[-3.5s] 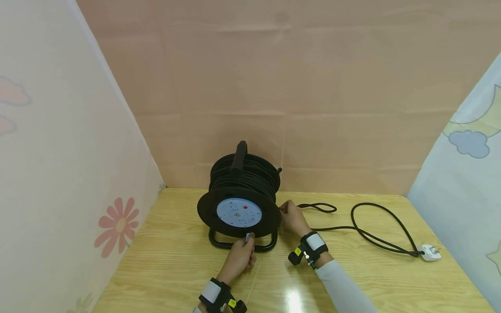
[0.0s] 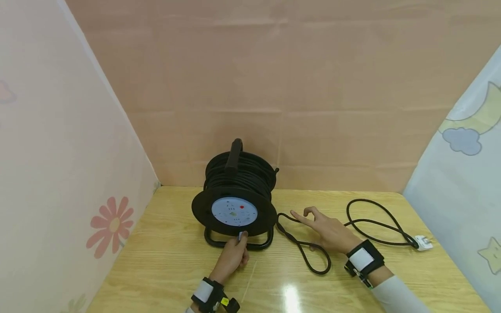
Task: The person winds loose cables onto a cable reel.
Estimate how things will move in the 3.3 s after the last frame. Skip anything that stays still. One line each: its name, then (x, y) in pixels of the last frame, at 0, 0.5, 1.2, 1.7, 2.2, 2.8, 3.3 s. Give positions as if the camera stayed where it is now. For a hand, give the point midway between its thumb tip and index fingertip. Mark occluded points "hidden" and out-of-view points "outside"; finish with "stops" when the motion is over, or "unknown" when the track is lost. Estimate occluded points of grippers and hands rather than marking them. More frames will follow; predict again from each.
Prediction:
right hand: (305, 231) (303, 228) (287, 237) (286, 228) (290, 212) (292, 209) (292, 208)

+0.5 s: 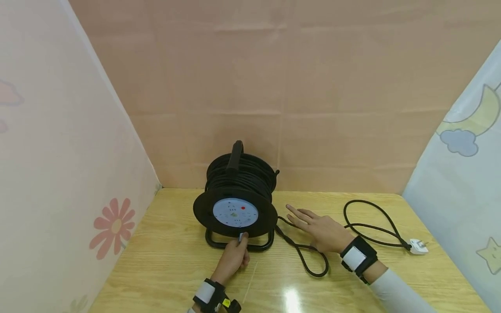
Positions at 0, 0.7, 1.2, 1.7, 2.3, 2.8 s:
right hand: (304, 229) (287, 237) (286, 229) (290, 213) (292, 210) (292, 209)

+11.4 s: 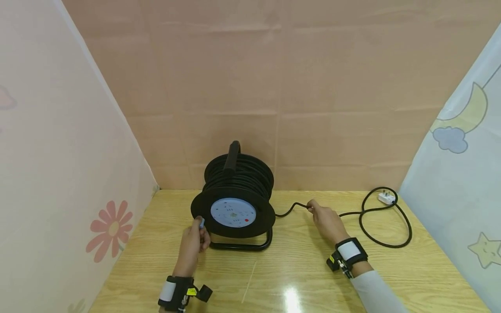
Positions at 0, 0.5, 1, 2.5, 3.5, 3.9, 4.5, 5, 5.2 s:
black power cable with white plug: (362, 212) (361, 213) (352, 213) (337, 210) stops
left hand: (203, 229) (201, 225) (198, 219) (204, 207) (204, 208) (204, 208) (204, 207) (207, 206) (209, 205)
right hand: (314, 210) (310, 213) (300, 221) (303, 235) (300, 234) (301, 226) (303, 223) (303, 232) (301, 227)

